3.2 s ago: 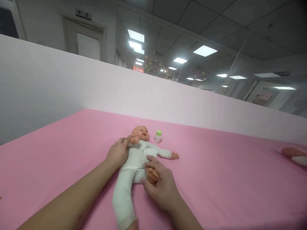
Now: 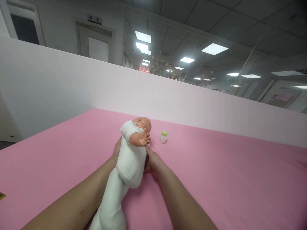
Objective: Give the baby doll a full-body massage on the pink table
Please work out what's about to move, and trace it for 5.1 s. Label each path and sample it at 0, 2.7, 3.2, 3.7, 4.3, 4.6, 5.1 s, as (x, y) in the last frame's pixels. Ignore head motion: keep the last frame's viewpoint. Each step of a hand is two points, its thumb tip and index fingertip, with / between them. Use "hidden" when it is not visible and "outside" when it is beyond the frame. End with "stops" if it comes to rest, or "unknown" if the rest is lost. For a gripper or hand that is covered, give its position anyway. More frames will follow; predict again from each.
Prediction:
baby doll in white outfit: (131, 160) (141, 151) (144, 150) (143, 151) stops
right hand: (147, 142)/(139, 151) (142, 161)/(152, 141) unknown

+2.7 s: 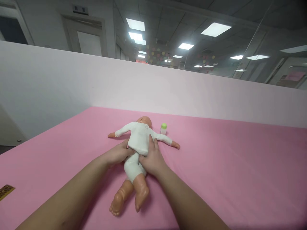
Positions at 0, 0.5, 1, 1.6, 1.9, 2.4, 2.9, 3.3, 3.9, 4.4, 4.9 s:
baby doll in white outfit: (139, 146) (142, 144) (140, 146) (142, 146) (141, 147) (141, 147) (141, 150) (141, 152) stops

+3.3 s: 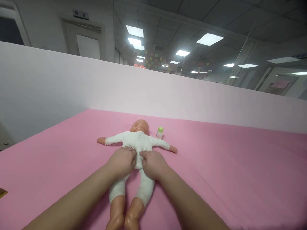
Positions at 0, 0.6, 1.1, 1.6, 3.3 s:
left hand: (141, 159)/(139, 160) (135, 153)/(140, 145) (135, 154)/(140, 143) (138, 155)/(139, 152) (136, 152)/(140, 138)
right hand: (144, 159)/(141, 160) (145, 156)/(144, 146) (144, 157)/(143, 145) (144, 158)/(141, 148) unknown

